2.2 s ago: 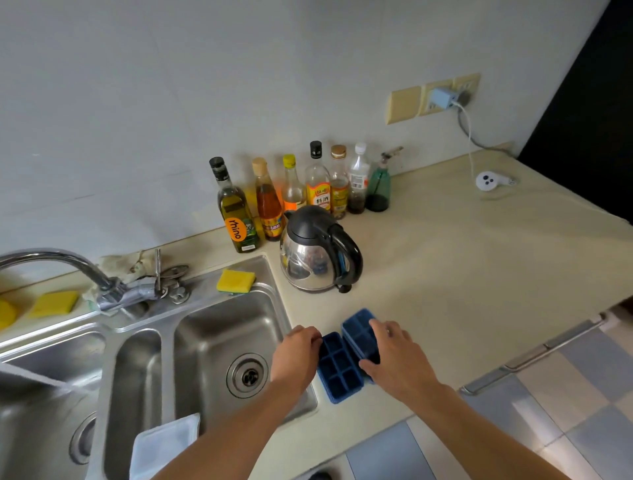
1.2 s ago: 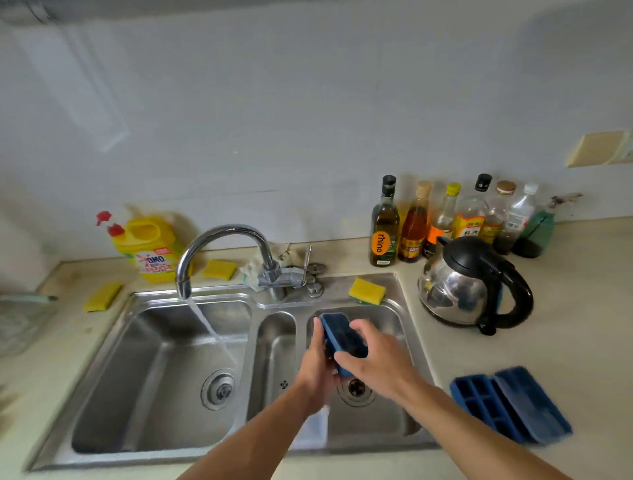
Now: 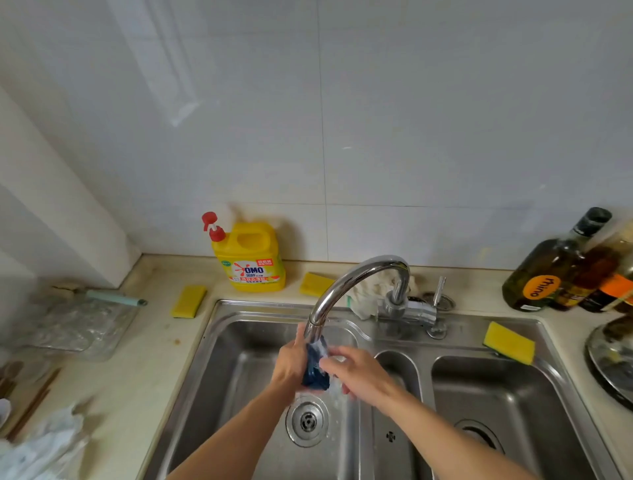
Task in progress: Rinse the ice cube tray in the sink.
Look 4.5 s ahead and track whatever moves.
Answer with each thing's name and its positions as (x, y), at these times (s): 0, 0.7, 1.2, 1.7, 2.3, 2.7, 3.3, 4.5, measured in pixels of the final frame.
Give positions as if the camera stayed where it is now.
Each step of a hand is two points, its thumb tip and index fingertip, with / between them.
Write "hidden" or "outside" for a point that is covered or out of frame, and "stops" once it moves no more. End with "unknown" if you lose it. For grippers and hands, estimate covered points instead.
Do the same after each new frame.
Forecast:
blue ice cube tray: (315, 366) (326, 367) (321, 363) (311, 366) (311, 362) (324, 356) (326, 359) (317, 364)
clear plastic tray lid: (321, 354) (348, 353) (336, 348) (307, 359) (335, 356) (374, 392) outside outside
left hand: (309, 328)/(319, 357) (322, 329)/(329, 358) (313, 343)/(322, 358) (310, 320)/(314, 357) (307, 329)/(318, 356) (313, 326)/(330, 348) (328, 338)/(324, 345) (311, 346)/(324, 352)
right hand: (319, 362)/(320, 354) (336, 366)/(342, 363) (327, 361)/(329, 354) (310, 367)/(317, 347) (347, 378)/(359, 342) (387, 423)/(402, 371) outside/(448, 479) (322, 379)/(336, 365)

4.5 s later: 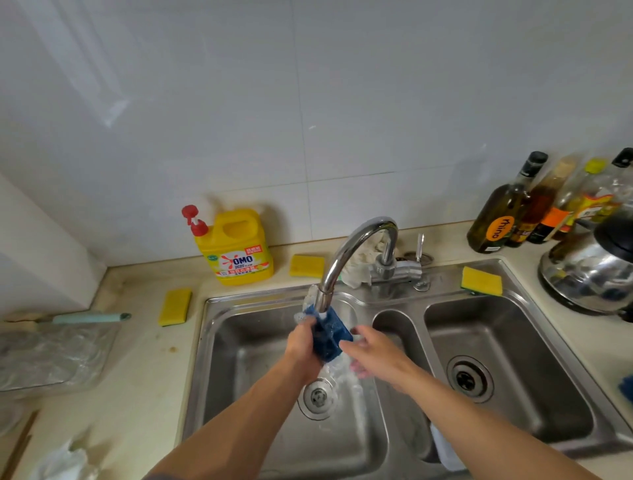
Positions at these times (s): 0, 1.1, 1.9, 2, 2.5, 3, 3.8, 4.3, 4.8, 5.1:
blue ice cube tray: (328, 334) (343, 312) (341, 315) (341, 315) (332, 310) (328, 312) (312, 301) (311, 304) (316, 315) (314, 319)
left hand: (318, 319)/(331, 322) (324, 326)/(327, 325) (319, 321)/(323, 322) (320, 320)/(324, 322) (313, 307)/(319, 310) (306, 306)/(314, 312) (289, 287)/(297, 292) (289, 289)/(295, 291) (297, 294)/(304, 303) (295, 296)/(300, 310)
right hand: (339, 343)/(346, 330) (356, 298)/(353, 299) (355, 301)/(351, 302) (355, 301)/(351, 303) (351, 302)/(346, 300) (346, 306)/(342, 303) (332, 310)/(328, 303) (334, 314)/(327, 308) (337, 317)/(332, 311) (335, 328)/(325, 326)

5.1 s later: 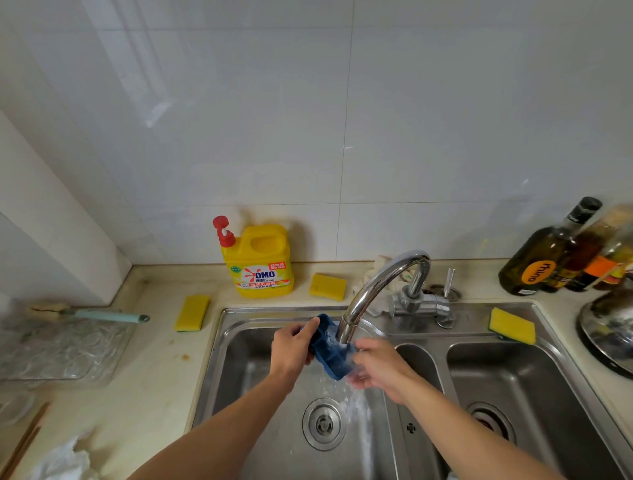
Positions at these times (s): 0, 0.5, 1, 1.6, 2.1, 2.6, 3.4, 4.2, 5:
blue ice cube tray: (332, 347) (325, 338) (326, 344) (335, 350) (335, 343) (334, 338) (330, 365) (340, 368) (358, 364)
left hand: (315, 320)/(319, 335) (297, 316)/(323, 332) (312, 324)/(333, 333) (322, 327)/(338, 342) (320, 320)/(340, 334) (316, 317)/(342, 329) (324, 336)/(335, 355) (324, 330)/(350, 361) (342, 338)/(355, 353)
right hand: (354, 360)/(344, 356) (349, 360)/(344, 352) (343, 358)/(341, 354) (353, 353)/(347, 355) (350, 342)/(349, 351) (352, 338)/(346, 346) (358, 351)/(356, 351) (362, 351)/(355, 350) (368, 337)/(363, 359)

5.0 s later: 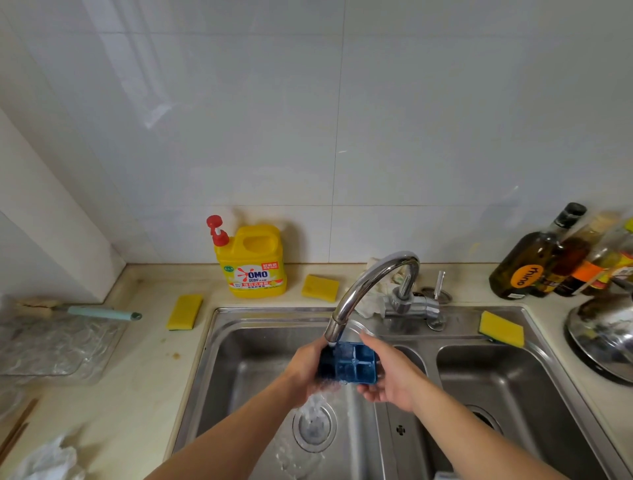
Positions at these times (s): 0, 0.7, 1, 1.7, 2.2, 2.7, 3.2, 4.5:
blue ice cube tray: (347, 363) (358, 350) (369, 363) (470, 371) (546, 420) (551, 420) (572, 415) outside
left hand: (332, 337)/(345, 353) (319, 358)/(324, 370) (334, 373)/(332, 385) (408, 393)/(408, 400) (476, 417)/(480, 417) (513, 407)/(510, 397) (568, 402)/(580, 397) outside
right hand: (357, 337)/(352, 359) (359, 354)/(364, 347) (367, 369)/(376, 354) (497, 396)/(504, 373) (596, 452)/(592, 431) (602, 430)/(599, 421) outside outside

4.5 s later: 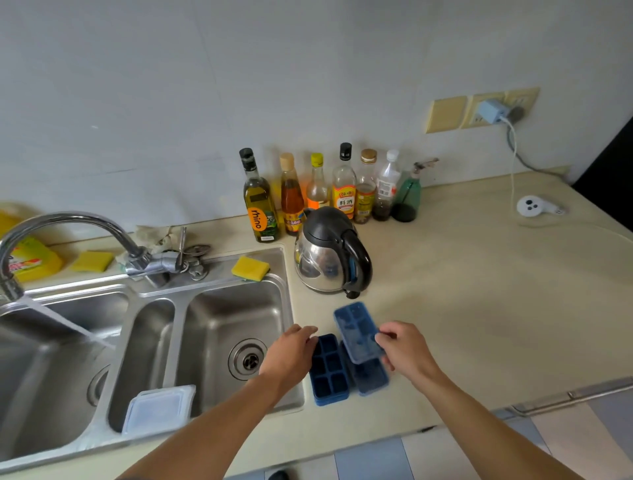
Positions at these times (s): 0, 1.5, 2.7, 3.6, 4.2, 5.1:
blue ice cube tray: (328, 368) hidden (379, 366) stops
blue ice cube tray: (358, 334) (61, 339) (74, 320) (64, 317) (59, 324) (52, 322)
clear plastic tray lid: (358, 330) (68, 332) (96, 302) (142, 386) (153, 411) (134, 412)
left hand: (313, 334)/(316, 327) (44, 318)/(86, 328) (63, 313)/(75, 317) (56, 303)/(67, 309) (49, 308)/(64, 317) (52, 310)/(74, 313)
right hand: (384, 340)/(385, 348) (29, 346)/(56, 339) (66, 319)/(108, 300) (161, 395)/(150, 360) (178, 412)/(154, 376) (30, 331)/(68, 318)

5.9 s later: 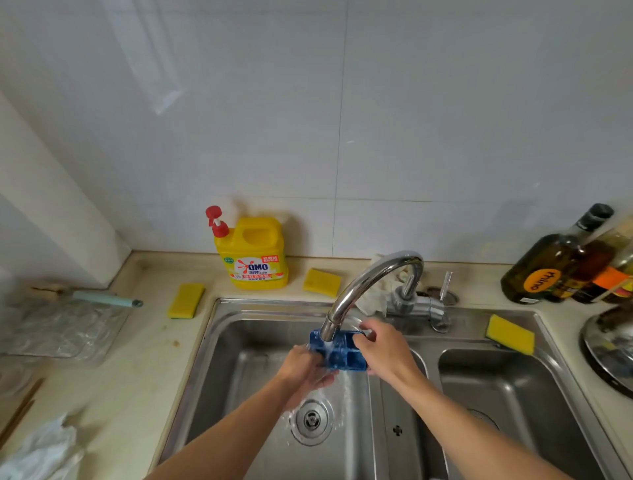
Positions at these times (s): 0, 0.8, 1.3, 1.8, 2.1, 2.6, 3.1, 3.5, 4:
blue ice cube tray: (339, 350) (341, 343) (349, 336) (340, 339) (335, 341) (332, 331) (322, 337) (313, 336) (315, 351)
left hand: (325, 360)/(335, 357) (325, 357)/(333, 358) (324, 348)/(332, 348) (310, 329)/(334, 339) (306, 321)/(323, 332) (302, 315)/(322, 323) (292, 314)/(308, 327) (293, 313)/(302, 321) (289, 323)/(298, 345)
right hand: (356, 334)/(357, 326) (359, 344)/(354, 339) (370, 339)/(363, 334) (361, 344)/(354, 339) (347, 352)/(342, 346) (345, 346)/(339, 337) (334, 349)/(331, 348) (330, 354)/(327, 354) (334, 351)/(332, 356)

